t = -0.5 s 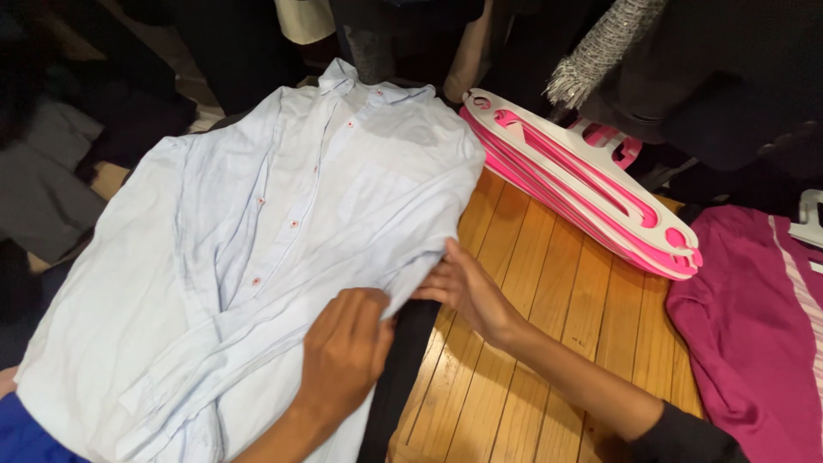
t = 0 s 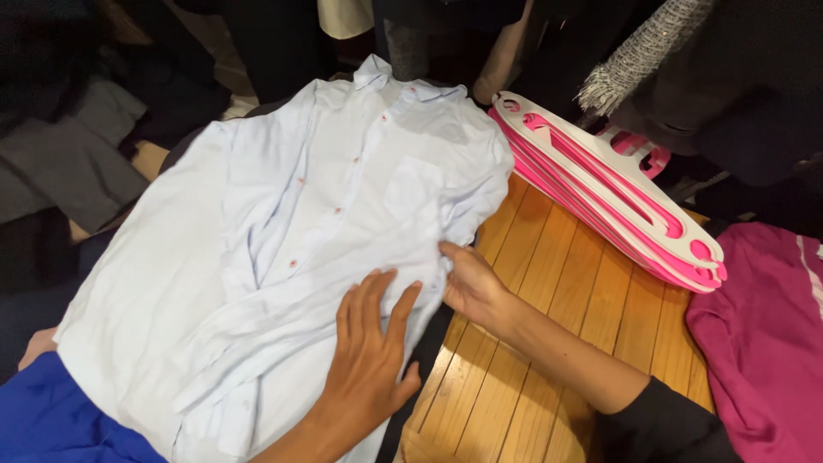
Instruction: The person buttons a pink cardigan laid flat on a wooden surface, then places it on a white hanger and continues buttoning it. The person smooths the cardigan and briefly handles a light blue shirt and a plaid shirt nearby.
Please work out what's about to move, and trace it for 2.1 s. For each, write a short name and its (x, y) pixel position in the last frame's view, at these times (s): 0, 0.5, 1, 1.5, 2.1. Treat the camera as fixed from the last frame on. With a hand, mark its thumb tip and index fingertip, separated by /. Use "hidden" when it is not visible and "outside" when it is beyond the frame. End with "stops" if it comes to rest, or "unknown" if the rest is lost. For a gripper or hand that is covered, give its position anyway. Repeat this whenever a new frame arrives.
light blue button-up shirt: (309, 264) (346, 272) (444, 276) (516, 322) (583, 388)
left hand: (412, 364)/(417, 285) (359, 358)/(395, 309) (405, 362)/(423, 326) (521, 445)/(531, 410) outside
right hand: (428, 247)/(415, 244) (500, 251)/(484, 249) (620, 284)/(598, 280) (705, 334)/(691, 339) (726, 404)/(769, 361)

